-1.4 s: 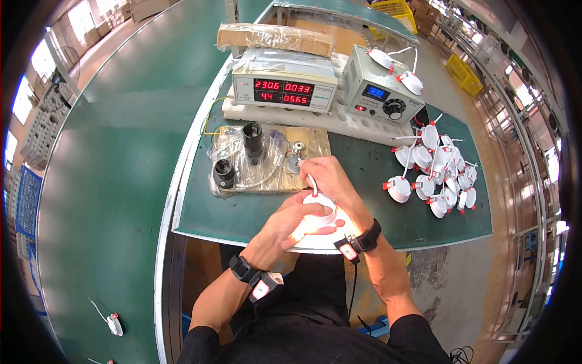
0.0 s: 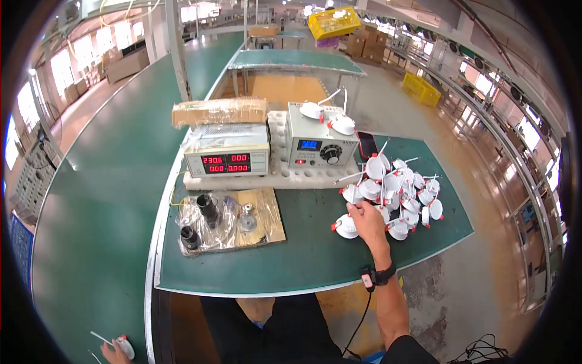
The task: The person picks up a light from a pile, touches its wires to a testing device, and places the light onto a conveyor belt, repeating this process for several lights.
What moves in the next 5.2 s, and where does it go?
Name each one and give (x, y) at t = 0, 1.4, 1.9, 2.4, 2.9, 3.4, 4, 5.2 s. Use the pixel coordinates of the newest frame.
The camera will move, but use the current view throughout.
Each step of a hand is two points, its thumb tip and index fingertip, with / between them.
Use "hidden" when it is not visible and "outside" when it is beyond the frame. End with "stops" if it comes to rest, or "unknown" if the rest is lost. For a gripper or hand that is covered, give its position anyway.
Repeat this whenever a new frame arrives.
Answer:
white round downlight with red clips: (125, 347) (109, 363) stops
white round downlight with red clips: (346, 227) (266, 316) (267, 290) (268, 260) stops
left hand: (110, 336)/(105, 335) (224, 277)/(240, 280) (274, 284)/(279, 272) (272, 256)/(277, 247) stops
right hand: (350, 207)/(358, 208) (243, 290)/(244, 298) (253, 241)/(251, 256) (248, 220)/(253, 234) stops

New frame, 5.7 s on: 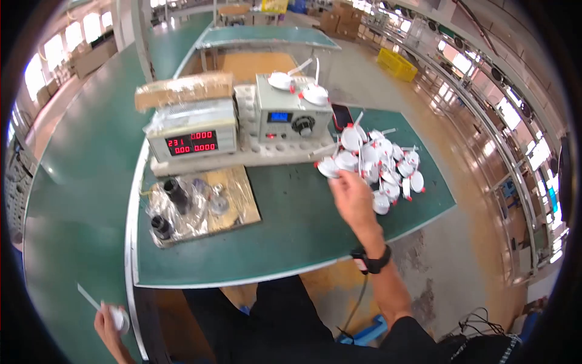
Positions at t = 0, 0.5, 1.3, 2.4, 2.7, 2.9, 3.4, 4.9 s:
white round downlight with red clips: (117, 319) outside stops
white round downlight with red clips: (348, 198) (345, 208) (243, 317) (247, 264) (245, 246) (245, 243) stops
left hand: (105, 305)/(111, 306) (95, 325)/(90, 317) (175, 257)/(201, 264) (260, 260)/(262, 244) (255, 247)/(259, 230) (252, 244)/(259, 230) (252, 239)/(258, 227) (255, 234)/(258, 223)
right hand: (334, 182)/(338, 175) (348, 183)/(352, 181) (217, 281)/(213, 280) (225, 210)/(222, 223) (221, 202)/(226, 213) stops

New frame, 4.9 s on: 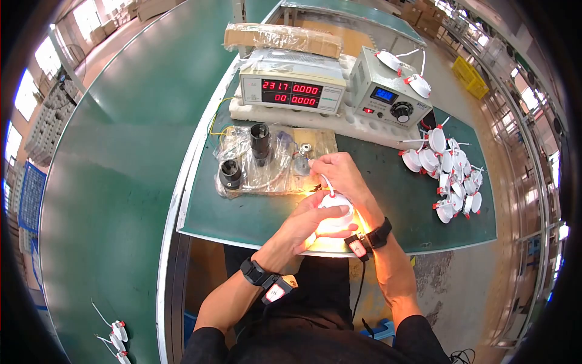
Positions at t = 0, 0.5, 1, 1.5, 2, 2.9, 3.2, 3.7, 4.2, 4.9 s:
white round downlight with red clips: (335, 212) (337, 211) (336, 212) (336, 213) (337, 213) (337, 215) (157, 259) (99, 335) stops
white round downlight with red clips: (411, 160) (411, 160) (411, 160) (411, 160) (411, 160) (411, 160) (415, 159) (383, 213) (341, 248) (343, 273)
left hand: (347, 208)/(347, 196) (347, 208)/(350, 197) (348, 207)/(350, 197) (346, 211)/(349, 200) (344, 210)/(349, 199) (337, 199)/(343, 199) (142, 244)/(147, 237) (125, 270)/(112, 258) (304, 218)/(316, 214) (296, 240)/(326, 238)
right hand: (313, 163)/(316, 178) (313, 163)/(316, 177) (313, 164)/(316, 178) (313, 165)/(315, 178) (312, 164)/(314, 178) (309, 162)/(311, 175) (400, 163)/(407, 154) (398, 183)/(409, 174) (334, 238)/(331, 229) (332, 253)/(326, 270)

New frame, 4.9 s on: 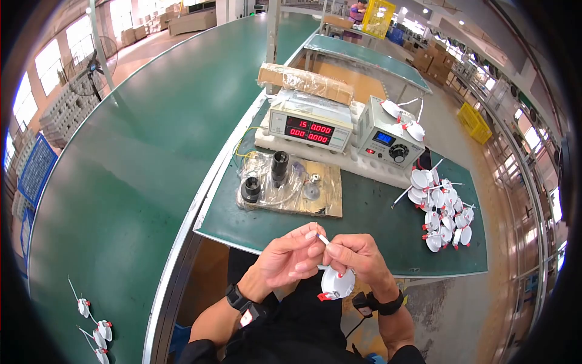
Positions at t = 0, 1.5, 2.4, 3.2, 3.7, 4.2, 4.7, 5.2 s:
white round downlight with red clips: (337, 282) (333, 233) (332, 230) (331, 229) (332, 228) (332, 230) (118, 282) (91, 301)
white round downlight with red clips: (416, 196) (416, 196) (416, 196) (416, 196) (416, 196) (416, 196) (419, 193) (377, 219)
left hand: (306, 232)/(328, 232) (338, 225)/(341, 216) (341, 227)/(344, 219) (340, 228)/(344, 221) (341, 227)/(344, 220) (334, 219)/(341, 222) (109, 271)/(97, 272) (218, 235)/(218, 221)
right hand: (332, 246)/(326, 262) (318, 189)/(320, 202) (319, 190)/(320, 202) (320, 192)/(320, 202) (319, 191)/(319, 203) (319, 188)/(320, 201) (404, 207)/(401, 197) (395, 206)/(393, 197)

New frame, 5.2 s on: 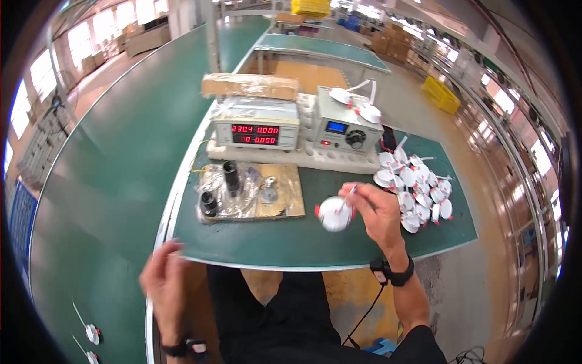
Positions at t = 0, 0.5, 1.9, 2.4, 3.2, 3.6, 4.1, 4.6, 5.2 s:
white round downlight with red clips: (335, 214) (278, 268) (285, 248) (292, 233) (276, 224) (275, 225) (282, 226) stops
left hand: (176, 256)/(175, 242) (268, 236)/(276, 241) (304, 245)/(305, 228) (311, 236)/(314, 224) (298, 228)/(302, 221) stops
right hand: (349, 197)/(346, 189) (282, 256)/(274, 249) (282, 197)/(275, 205) (282, 194)/(285, 207) (271, 192)/(274, 205) stops

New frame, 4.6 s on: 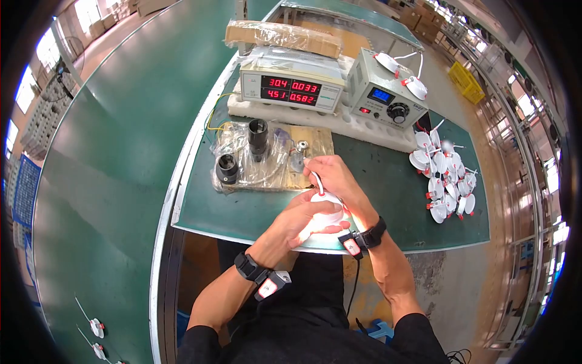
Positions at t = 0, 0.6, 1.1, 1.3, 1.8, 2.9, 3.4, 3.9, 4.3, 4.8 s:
white round downlight with red clips: (326, 209) (326, 210) (327, 211) (326, 212) (328, 212) (99, 355) stops
white round downlight with red clips: (436, 188) (436, 188) (436, 188) (436, 188) (436, 188) (421, 192) (414, 187) (363, 228) (355, 253) (351, 257)
left hand: (338, 205)/(339, 197) (336, 206)/(339, 199) (338, 204)/(341, 200) (337, 206)/(340, 200) (332, 195)/(341, 199) (163, 251)/(157, 235) (275, 243)/(277, 225) (361, 206)/(363, 205) (354, 242)/(352, 238) (323, 204)/(328, 218)
right hand: (308, 163)/(307, 177) (307, 162)/(307, 178) (308, 164)/(307, 178) (307, 164)/(307, 178) (308, 162)/(307, 177) (415, 205)/(426, 189) (411, 188)/(423, 175) (360, 246)/(377, 203) (357, 216)/(346, 213) (335, 237)/(335, 229)

